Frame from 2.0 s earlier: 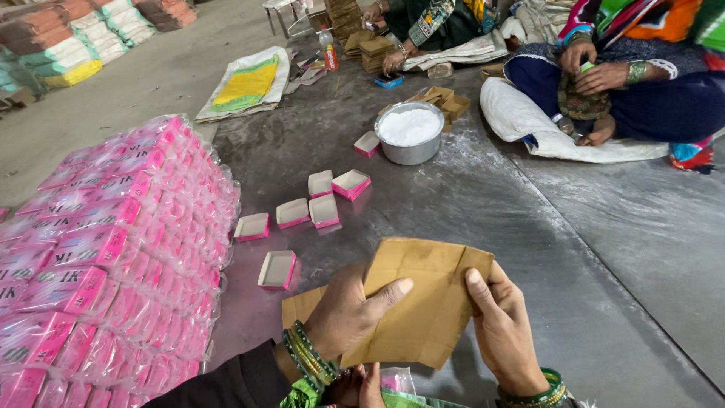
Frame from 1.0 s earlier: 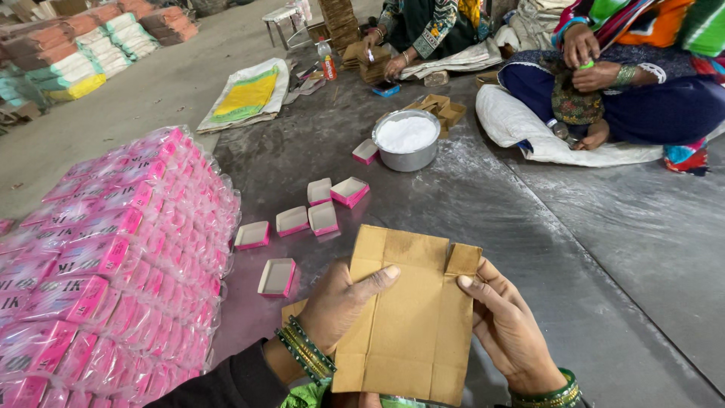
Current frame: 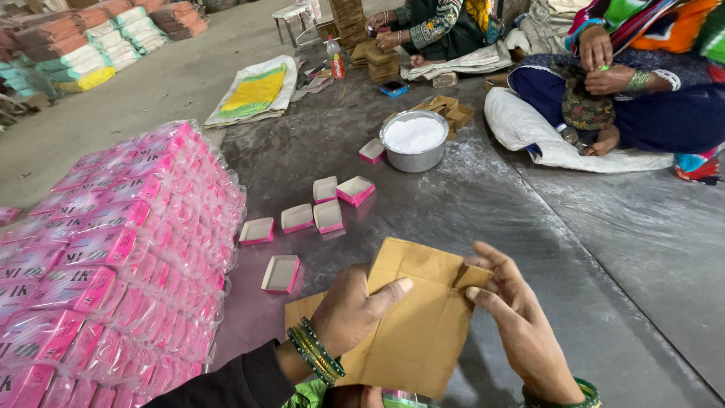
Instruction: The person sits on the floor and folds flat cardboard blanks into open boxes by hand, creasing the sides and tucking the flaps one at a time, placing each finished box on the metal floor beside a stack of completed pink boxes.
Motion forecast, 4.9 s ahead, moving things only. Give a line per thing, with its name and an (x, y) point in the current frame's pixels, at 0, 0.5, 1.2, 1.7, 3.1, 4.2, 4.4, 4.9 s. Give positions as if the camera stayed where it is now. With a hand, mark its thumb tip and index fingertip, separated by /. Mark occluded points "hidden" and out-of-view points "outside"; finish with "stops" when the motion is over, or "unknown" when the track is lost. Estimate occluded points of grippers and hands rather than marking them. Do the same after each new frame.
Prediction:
bunch of flat brown cardboard blanks: (413, 317) (408, 332) (415, 334) (413, 360) (433, 297) (429, 310) (430, 317) (417, 319)
left hand: (409, 283)/(409, 284) (418, 275)/(391, 323) (421, 310)/(408, 308) (424, 300)/(411, 315) (416, 305)/(423, 293) (439, 294)/(437, 278) (431, 306)/(431, 297) (424, 312)/(427, 300)
right hand: (477, 292)/(475, 252) (443, 310)/(454, 300) (455, 299)/(465, 254) (438, 318)/(444, 304) (495, 267)/(484, 247) (463, 296)/(451, 276) (446, 310)/(433, 290) (425, 325)/(421, 288)

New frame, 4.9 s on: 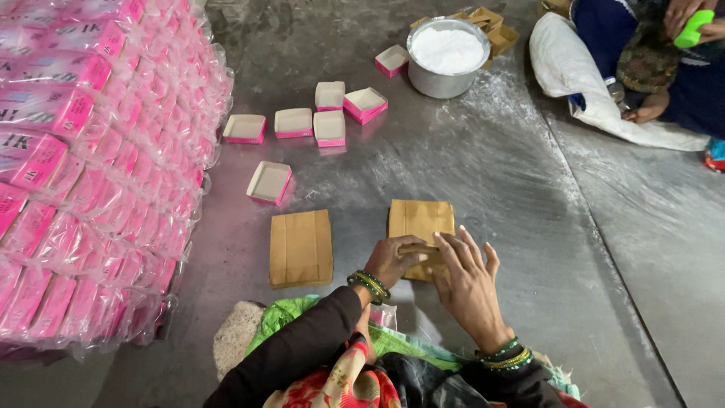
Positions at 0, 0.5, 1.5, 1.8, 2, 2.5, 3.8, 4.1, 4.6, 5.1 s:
bunch of flat brown cardboard blanks: (421, 261) (441, 268) (436, 294) (430, 283) (426, 283) (447, 295) (443, 308) (444, 304) (450, 310) (447, 310)
left hand: (429, 255)/(433, 243) (431, 230)/(434, 229) (422, 236)/(427, 232) (423, 235)/(428, 234) (420, 236)/(424, 233) (442, 268)/(434, 249) (446, 271)/(432, 273) (445, 277)/(424, 277) (446, 271)/(451, 250) (441, 272)/(445, 259)
right hand: (431, 269)/(437, 232) (492, 242)/(487, 228) (500, 262)/(502, 262) (482, 250)/(480, 245) (478, 263)/(478, 250) (472, 270)/(489, 220) (458, 269)/(468, 252) (464, 266)/(472, 245) (472, 270)/(469, 255) (475, 267)/(472, 237)

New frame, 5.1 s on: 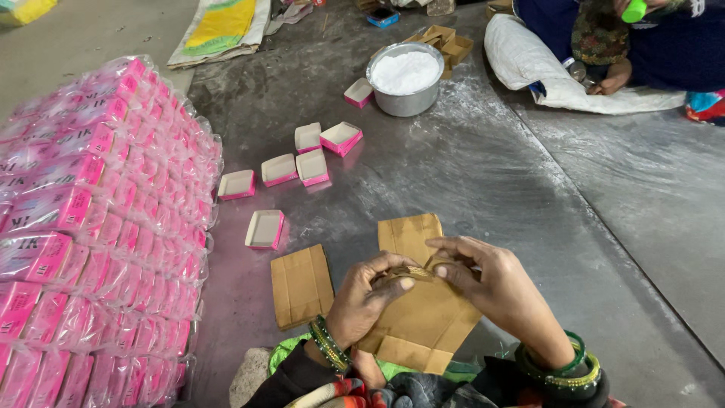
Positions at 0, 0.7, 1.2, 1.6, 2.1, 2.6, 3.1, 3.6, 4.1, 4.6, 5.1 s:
bunch of flat brown cardboard blanks: (424, 320) (416, 326) (412, 320) (417, 315) (406, 307) (393, 305) (400, 308) (416, 322) (401, 290) (400, 286) (452, 220)
left hand: (411, 284)/(416, 270) (402, 269)/(400, 280) (383, 269)/(387, 269) (383, 257)/(385, 262) (389, 257)/(368, 296) (370, 251)/(363, 288) (375, 256)/(379, 258) (396, 280)/(397, 275) (373, 258)/(368, 251) (366, 253)/(371, 251) (373, 260)/(377, 247)
right hand: (440, 272)/(434, 244) (421, 268)/(421, 255) (402, 298)/(395, 283) (430, 263)/(442, 227) (422, 272)/(426, 266) (407, 277)/(405, 262) (402, 268)/(413, 255) (426, 265)/(427, 285) (428, 252)/(423, 230) (434, 250)/(425, 248) (498, 236)/(487, 224)

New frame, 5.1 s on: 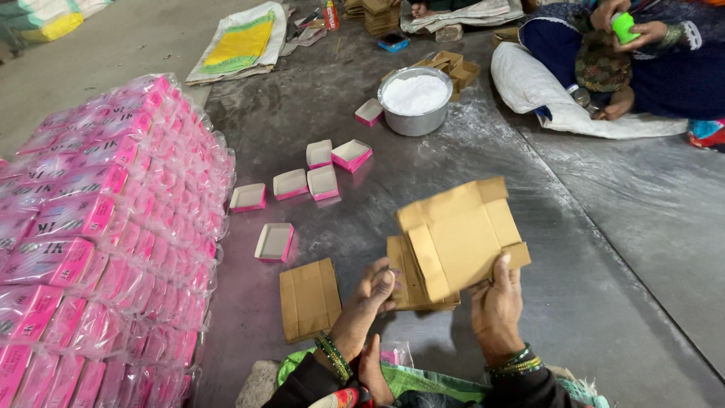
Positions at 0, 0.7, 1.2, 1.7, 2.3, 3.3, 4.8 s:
bunch of flat brown cardboard blanks: (462, 238) (426, 302) (434, 334) (403, 327) (402, 333) (303, 296) (310, 296)
left hand: (385, 275)/(388, 262) (403, 288)/(398, 280) (411, 303)/(398, 291) (371, 269)/(383, 270) (354, 266)/(369, 282) (289, 283)/(270, 267) (407, 295)/(383, 274)
right hand: (507, 255)/(497, 242) (435, 279)/(456, 238) (436, 268)/(441, 268) (421, 282)/(423, 273) (448, 280)/(425, 299) (315, 299)/(318, 268) (447, 295)/(464, 271)

